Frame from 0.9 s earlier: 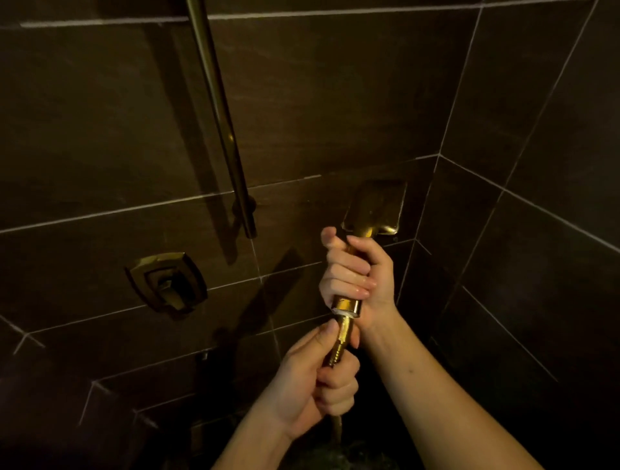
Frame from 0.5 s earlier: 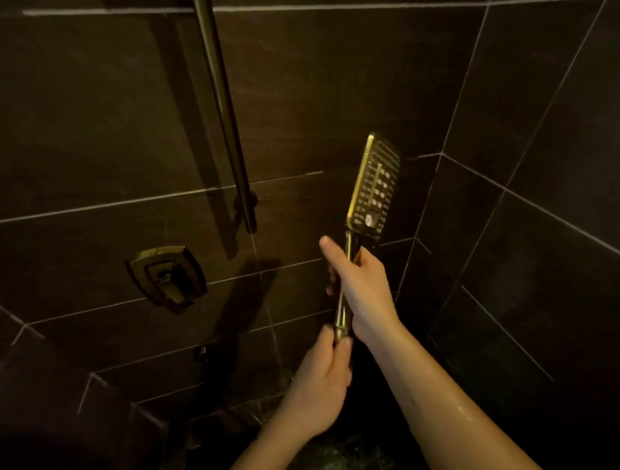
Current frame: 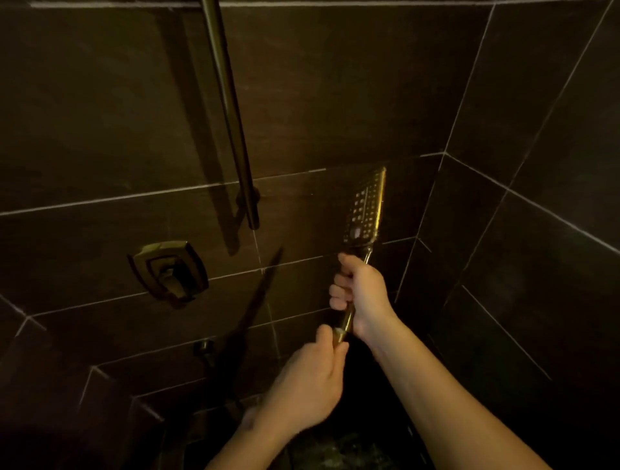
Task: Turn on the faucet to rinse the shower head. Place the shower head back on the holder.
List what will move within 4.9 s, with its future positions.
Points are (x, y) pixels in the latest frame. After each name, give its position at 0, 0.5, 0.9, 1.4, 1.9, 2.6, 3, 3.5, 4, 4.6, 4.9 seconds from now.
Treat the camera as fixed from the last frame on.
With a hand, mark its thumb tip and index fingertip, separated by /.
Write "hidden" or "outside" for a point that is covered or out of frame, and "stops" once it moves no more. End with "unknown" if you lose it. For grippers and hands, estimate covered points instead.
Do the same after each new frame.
rectangular metal shower head: (362, 240) (348, 233) (354, 238) (350, 236) (367, 237) (360, 207) (344, 183) (341, 153) outside outside outside
flexible metal shower hose: (336, 341) (337, 379) (326, 395) (312, 416) (328, 385) (315, 394) (307, 391) (299, 289) (288, 138) (277, 23) (269, 31)
left hand: (347, 340)/(348, 350) (379, 365)/(349, 376) (342, 356)/(347, 358) (367, 367)/(338, 372) (371, 371)/(350, 385) (373, 340)/(354, 353) (337, 310)/(342, 319) (321, 259)/(325, 254) (252, 29)/(231, 47) outside outside
right hand: (338, 257)/(343, 268) (318, 259)/(338, 278) (328, 262)/(335, 278) (318, 263)/(339, 282) (328, 258)/(346, 280) (319, 234)/(346, 255) (310, 209)/(333, 235) (318, 182)/(309, 182) outside outside outside

